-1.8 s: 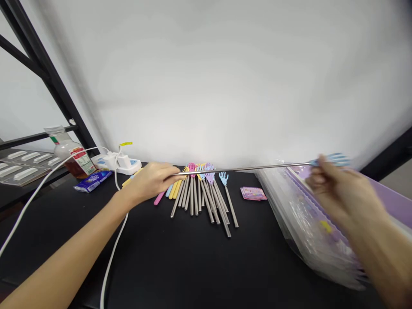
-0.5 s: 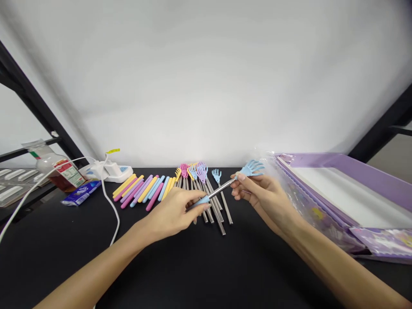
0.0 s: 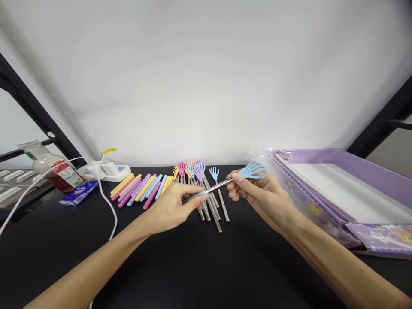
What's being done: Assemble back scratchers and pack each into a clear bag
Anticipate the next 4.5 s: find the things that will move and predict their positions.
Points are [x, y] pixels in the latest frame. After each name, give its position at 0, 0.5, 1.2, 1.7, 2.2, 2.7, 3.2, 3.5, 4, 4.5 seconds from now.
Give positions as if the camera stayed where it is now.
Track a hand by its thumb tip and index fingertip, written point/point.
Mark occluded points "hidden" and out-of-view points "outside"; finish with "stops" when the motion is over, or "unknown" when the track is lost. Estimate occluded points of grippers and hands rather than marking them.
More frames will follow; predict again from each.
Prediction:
blue telescopic back scratcher: [216, 187] [211, 179] [228, 203] [204, 185] [196, 177] [207, 172] [244, 158] [241, 158] [239, 160] [233, 164]
clear plastic bag: hidden hidden hidden [232, 192] [247, 220] [253, 228] [252, 220] [244, 213] [222, 203] [210, 178]
left hand: [209, 195]/[202, 211] [222, 182]/[218, 186] [238, 202]/[231, 184] [220, 177]/[215, 188] [204, 187]/[200, 181] [219, 179]/[222, 174] [245, 250]/[249, 244] [237, 222]/[243, 228] [220, 193]/[220, 205] [194, 183]/[200, 187]
right hand: [234, 176]/[228, 181] [256, 168]/[255, 167] [283, 174]/[281, 180] [222, 201]/[218, 207] [217, 206]/[211, 204] [219, 190]/[216, 188] [248, 163]/[247, 171] [245, 165]/[245, 172] [244, 167]/[242, 173] [239, 169]/[238, 179]

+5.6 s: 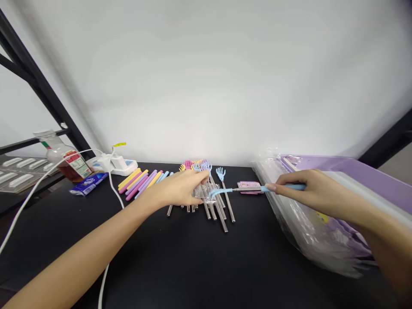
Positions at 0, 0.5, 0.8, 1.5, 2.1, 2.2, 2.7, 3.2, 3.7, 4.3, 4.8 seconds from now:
blue telescopic back scratcher: [257, 189] [258, 189] [251, 188] [256, 187] [254, 182] [254, 181] [253, 177] [254, 181] [255, 190] [249, 188] [239, 186]
clear plastic bag: [200, 191] [200, 190] [200, 189] [201, 188] [201, 188] [200, 188] [195, 196] [195, 199] [195, 203] [179, 215] [171, 207]
left hand: [202, 201]/[200, 189] [203, 198]/[208, 184] [201, 195]/[207, 182] [200, 193]/[208, 183] [206, 193]/[208, 177] [207, 192]/[209, 174] [210, 182]/[205, 165] [209, 182]/[207, 164] [207, 197]/[213, 175] [212, 202]/[216, 178] [204, 188]/[225, 172]
right hand: [268, 190]/[277, 196] [266, 184]/[281, 197] [261, 190]/[260, 190] [267, 190]/[265, 188] [263, 186]/[263, 186] [264, 185]/[262, 185] [263, 181]/[263, 179] [264, 185]/[267, 189] [267, 190]/[267, 194] [261, 190]/[257, 188] [250, 190]/[247, 187]

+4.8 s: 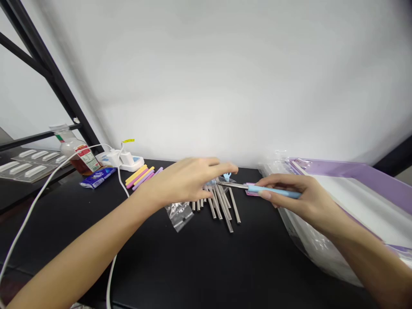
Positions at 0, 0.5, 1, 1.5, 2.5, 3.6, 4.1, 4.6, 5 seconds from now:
blue telescopic back scratcher: [247, 187] [243, 189] [243, 185] [225, 189] [226, 196] [220, 183] [214, 181] stops
clear plastic bag: [178, 204] [179, 178] [180, 177] [185, 179] [192, 192] [212, 179] stops
left hand: [212, 187]/[234, 172] [226, 190]/[239, 177] [220, 185]/[245, 178] [226, 193]/[253, 179] [234, 204]/[251, 184] [207, 178]/[211, 173] [205, 178]/[213, 170] [204, 177]/[212, 171] [205, 180]/[209, 176]
right hand: [259, 191]/[255, 189] [254, 192]/[253, 191] [253, 189]/[254, 189] [249, 189]/[250, 185] [239, 195]/[237, 197] [259, 187]/[253, 173] [263, 183]/[256, 173] [263, 188]/[255, 179] [255, 187]/[248, 183]

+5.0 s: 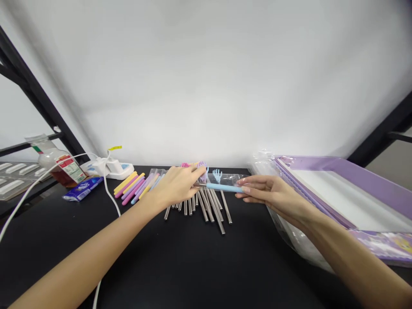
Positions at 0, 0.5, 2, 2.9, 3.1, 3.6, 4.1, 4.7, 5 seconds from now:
blue telescopic back scratcher: [203, 185] [210, 185] [246, 234] [255, 248] stops
clear plastic bag: [200, 181] [205, 183] [245, 236] [247, 247] [247, 247] [247, 245] [248, 244] [252, 248] [251, 248]
small pink label card: hidden hidden [243, 187] [246, 189] [246, 187] [245, 183] [239, 185] [237, 181] [236, 184]
left hand: [195, 183]/[199, 179] [210, 188]/[214, 181] [243, 223]/[244, 229] [230, 182]/[233, 179] [227, 186]/[231, 181] [224, 183]/[227, 183] [229, 181]/[231, 179] [233, 193]/[239, 180] [233, 191]/[238, 181]
right hand: [242, 187]/[236, 183] [244, 182]/[249, 186] [246, 193]/[243, 187] [251, 194]/[252, 185] [251, 190]/[251, 184] [245, 183]/[252, 182] [249, 191]/[242, 189] [251, 181]/[240, 178] [251, 183]/[240, 181]

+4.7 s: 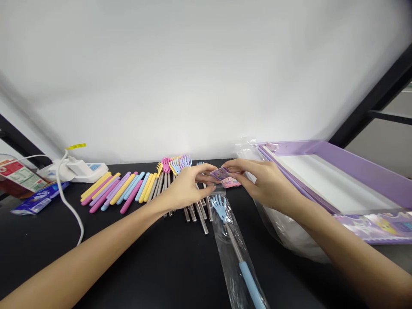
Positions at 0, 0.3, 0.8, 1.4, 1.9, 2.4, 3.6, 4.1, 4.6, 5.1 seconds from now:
blue telescopic back scratcher: [241, 259] [241, 259] [241, 259] [241, 259] [241, 259] [241, 259] [239, 233] [205, 205] [219, 180] [341, 157]
clear plastic bag: [236, 249] [236, 249] [237, 251] [235, 250] [234, 250] [232, 247] [240, 233] [215, 206] [223, 182] [323, 154]
small pink label card: [220, 174] [220, 178] [220, 181] [217, 182] [218, 184] [215, 183] [208, 161] [184, 136] [181, 126] [286, 114]
left hand: [216, 188]/[222, 174] [216, 186]/[221, 175] [217, 186]/[221, 173] [215, 185]/[216, 169] [216, 183]/[217, 169] [209, 181]/[218, 171] [209, 166]/[204, 161] [197, 157]/[194, 147] [204, 147]/[207, 152] [305, 190]/[305, 182]
right hand: [234, 173]/[223, 171] [234, 176]/[223, 175] [231, 175]/[221, 176] [225, 186]/[210, 180] [222, 186]/[212, 182] [227, 181]/[221, 173] [228, 212]/[243, 216] [214, 206]/[221, 208] [227, 188]/[229, 189] [322, 163]/[319, 166]

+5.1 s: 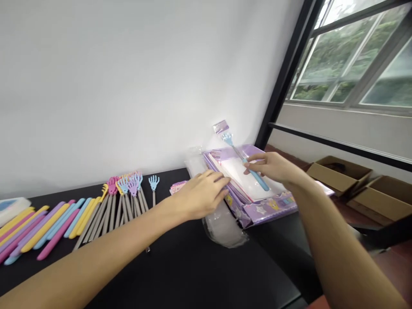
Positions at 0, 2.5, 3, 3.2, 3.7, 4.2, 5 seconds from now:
small pink label card: [220, 127] [223, 157] [223, 157] [223, 157] [223, 157] hidden hidden
purple claw on metal rod: [125, 225] [125, 225] [125, 225] [125, 225] [125, 225] [130, 223] [41, 217]

